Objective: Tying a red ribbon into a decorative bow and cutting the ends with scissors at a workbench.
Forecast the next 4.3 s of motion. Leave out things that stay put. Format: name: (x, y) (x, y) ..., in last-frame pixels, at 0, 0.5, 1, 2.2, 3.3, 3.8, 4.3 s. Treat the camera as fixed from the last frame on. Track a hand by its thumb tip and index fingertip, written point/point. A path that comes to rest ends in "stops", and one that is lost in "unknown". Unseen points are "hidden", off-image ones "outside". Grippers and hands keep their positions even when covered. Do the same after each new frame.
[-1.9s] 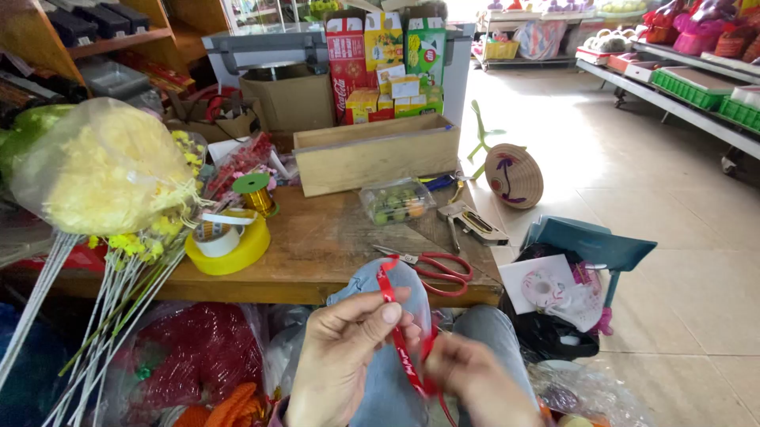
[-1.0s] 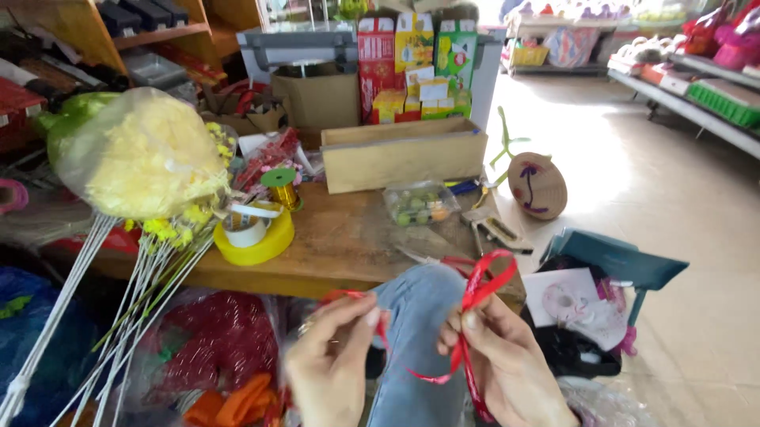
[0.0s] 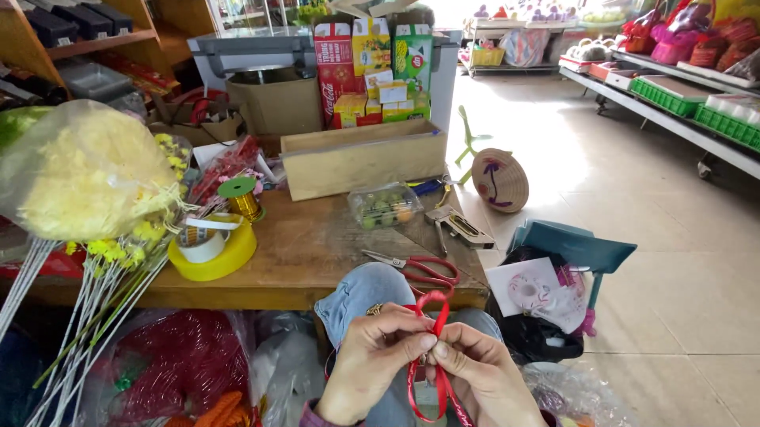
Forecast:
red ribbon with white lettering: (437, 338) (441, 337) (450, 335) (445, 337) (511, 308) stops
left hand: (434, 340)/(435, 326) (425, 332)/(431, 314) (425, 352)/(429, 320) (434, 365)/(441, 317) (391, 346)/(402, 331) (401, 360)/(411, 330) (420, 370)/(431, 367)
right hand: (435, 347)/(431, 343) (439, 342)/(433, 336) (449, 339)/(434, 328) (440, 346)/(430, 340) (555, 303)/(521, 289) (545, 296)/(527, 291) (543, 304)/(523, 299)

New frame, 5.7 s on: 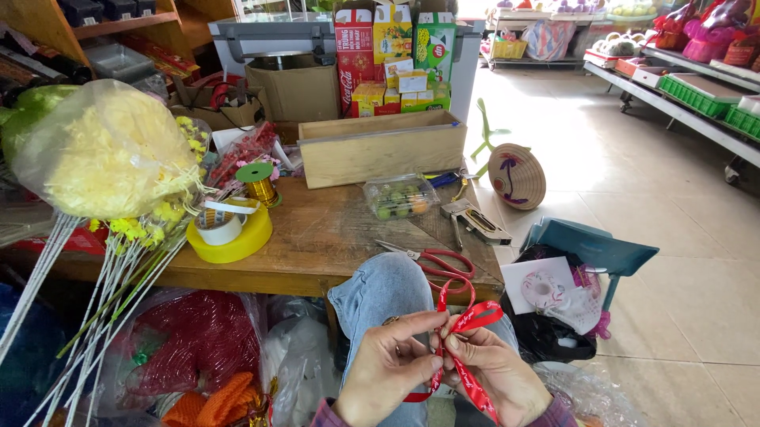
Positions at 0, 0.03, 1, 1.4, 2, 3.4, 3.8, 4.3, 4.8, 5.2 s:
red ribbon with white lettering: (455, 334) (455, 334) (495, 308) (511, 306) (506, 314) (529, 330) (493, 341) (469, 339) (457, 342) (451, 349)
left hand: (442, 364)/(448, 316) (441, 364)/(448, 316) (444, 377)/(452, 366) (405, 356)/(416, 342) (439, 346)/(440, 326) (419, 253)/(423, 257) (371, 301)/(358, 297) (416, 321)/(418, 304) (423, 348)/(427, 321) (432, 357)/(437, 321)
right hand: (448, 341)/(441, 330) (448, 341)/(440, 329) (489, 306)/(483, 302) (511, 304)/(506, 296) (502, 316)/(498, 309) (521, 325)/(527, 320) (485, 338)/(488, 332) (462, 341)/(453, 331) (449, 343)/(438, 334) (443, 351)/(432, 349)

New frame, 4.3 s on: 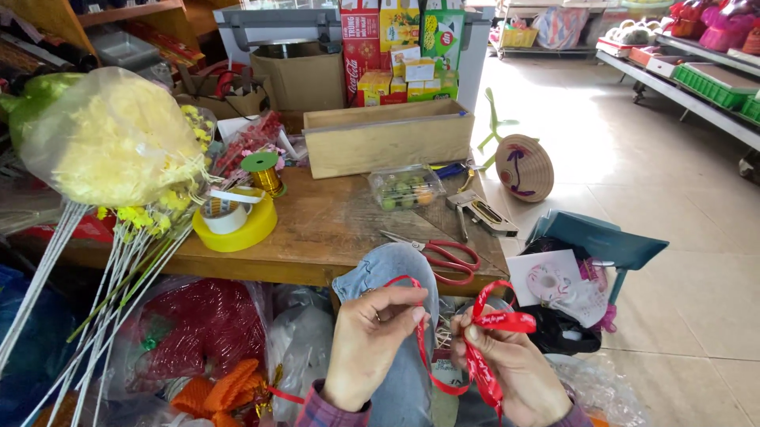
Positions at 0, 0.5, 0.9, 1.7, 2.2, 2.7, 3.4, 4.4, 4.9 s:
red ribbon with white lettering: (477, 331) (465, 333) (459, 341) (459, 340) (485, 328) (528, 310) (518, 341) (463, 341) (458, 340)
left hand: (424, 312)/(426, 295) (431, 340)/(435, 312) (440, 348)/(445, 313) (442, 351)/(448, 315) (410, 337)/(415, 306) (397, 321)/(407, 310) (440, 344)/(424, 329) (448, 361)/(449, 318) (445, 360)/(451, 317)
right hand: (470, 333)/(461, 322) (457, 334)/(446, 325) (450, 343)/(439, 340) (449, 340)/(442, 327) (526, 322)/(499, 310) (580, 304)/(542, 285) (509, 339)/(502, 324) (453, 335)/(444, 327) (449, 335)/(441, 328)

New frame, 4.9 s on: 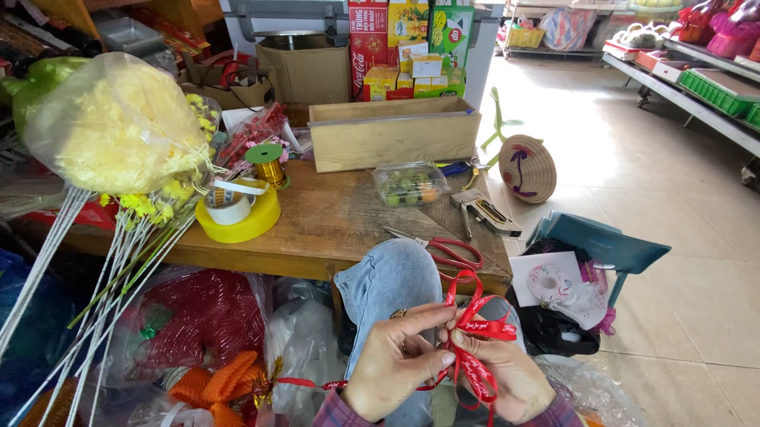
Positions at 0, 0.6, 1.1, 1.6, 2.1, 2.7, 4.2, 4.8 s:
red ribbon with white lettering: (464, 338) (501, 312) (569, 331) (538, 347) (470, 347) (461, 348) (462, 345) (528, 320)
left hand: (451, 358)/(459, 314) (452, 368)/(453, 355) (381, 331)/(402, 322) (424, 304)/(414, 295) (434, 344)/(437, 322) (442, 355)/(442, 319) (442, 356)/(447, 320) (427, 321)/(434, 304)
right hand: (454, 333)/(446, 325) (496, 310)/(498, 294) (553, 328)/(559, 314) (522, 341)/(530, 334) (457, 346)/(459, 339) (449, 345)/(442, 331) (450, 341)/(446, 327) (572, 336)/(531, 296)

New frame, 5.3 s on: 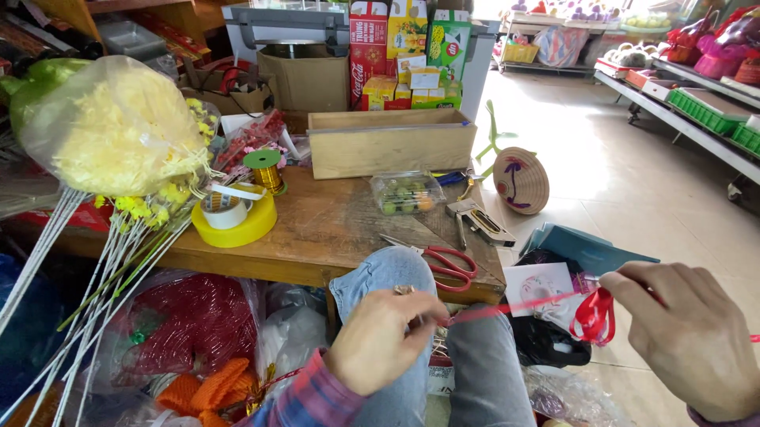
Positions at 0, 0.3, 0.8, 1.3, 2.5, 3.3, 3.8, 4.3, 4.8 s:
red ribbon with white lettering: (593, 310) (618, 296) (602, 304) (607, 293) (623, 313) (589, 326) (594, 385) (501, 379) (471, 370)
left hand: (429, 321)/(447, 322) (415, 312)/(429, 283) (564, 320)/(581, 300) (456, 330)/(478, 317) (446, 349)/(449, 354) (453, 391)/(488, 343) (389, 414)/(432, 382) (432, 415)/(465, 336) (452, 405)/(456, 330)
right hand: (642, 288)/(611, 282) (688, 277)/(644, 258) (673, 282)/(621, 267) (667, 275)/(628, 257) (667, 287)/(640, 278) (583, 336)/(570, 333) (584, 414)/(553, 399) (489, 390)/(481, 380) (456, 369)/(453, 357)

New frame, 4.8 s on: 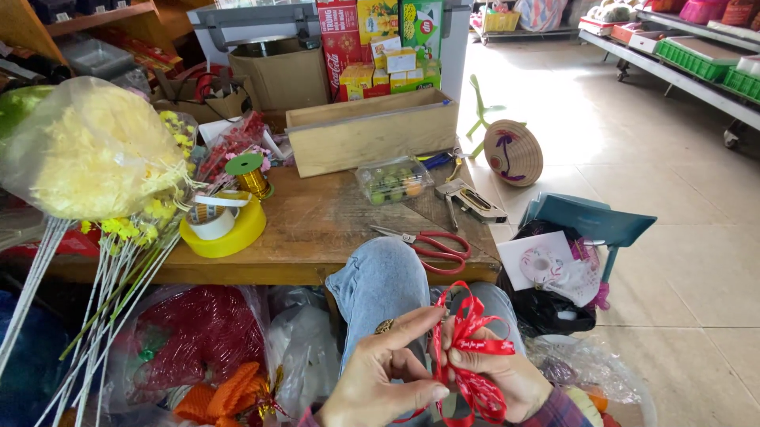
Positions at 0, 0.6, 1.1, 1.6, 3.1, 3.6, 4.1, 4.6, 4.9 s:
red ribbon with white lettering: (463, 355) (464, 354) (462, 351) (459, 349) (459, 348) (461, 343) (487, 318) (516, 352) (530, 336)
left hand: (444, 394)/(442, 317) (447, 386)/(440, 312) (442, 383)/(442, 314) (439, 383)/(442, 316) (438, 376)/(442, 317) (426, 381)/(449, 313) (386, 366)/(411, 364) (336, 318)/(354, 310) (388, 283)/(398, 275)
right hand: (450, 355)/(447, 343) (448, 351)/(435, 346) (447, 349)/(437, 341) (447, 349)/(437, 341) (446, 345)/(442, 327) (447, 342)/(436, 326) (481, 318)/(483, 303) (506, 352)/(516, 346) (529, 327)/(535, 317)

